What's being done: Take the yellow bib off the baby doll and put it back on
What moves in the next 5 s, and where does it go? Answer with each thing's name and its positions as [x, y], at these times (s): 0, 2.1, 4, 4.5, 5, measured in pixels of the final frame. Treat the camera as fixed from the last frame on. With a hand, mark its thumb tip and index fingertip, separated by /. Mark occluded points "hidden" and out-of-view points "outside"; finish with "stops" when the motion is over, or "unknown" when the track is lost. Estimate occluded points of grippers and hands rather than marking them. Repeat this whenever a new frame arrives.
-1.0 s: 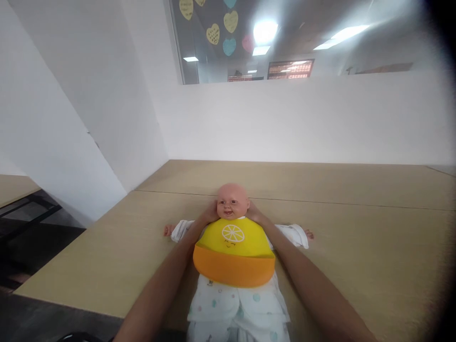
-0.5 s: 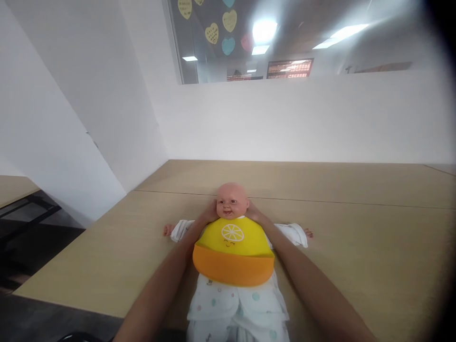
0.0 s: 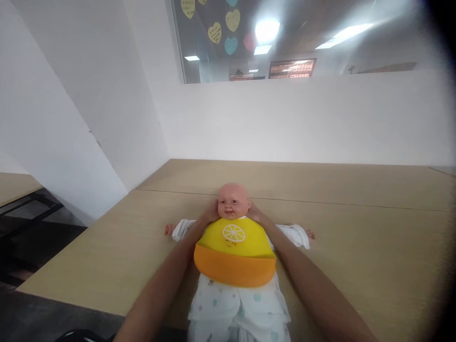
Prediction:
baby doll in white pajamas: [236, 290] [236, 289] [237, 280] stops
left hand: [231, 212]/[231, 204] [225, 210]/[224, 210] [228, 210]/[230, 205] [222, 210]/[229, 201] [222, 209]/[229, 204]

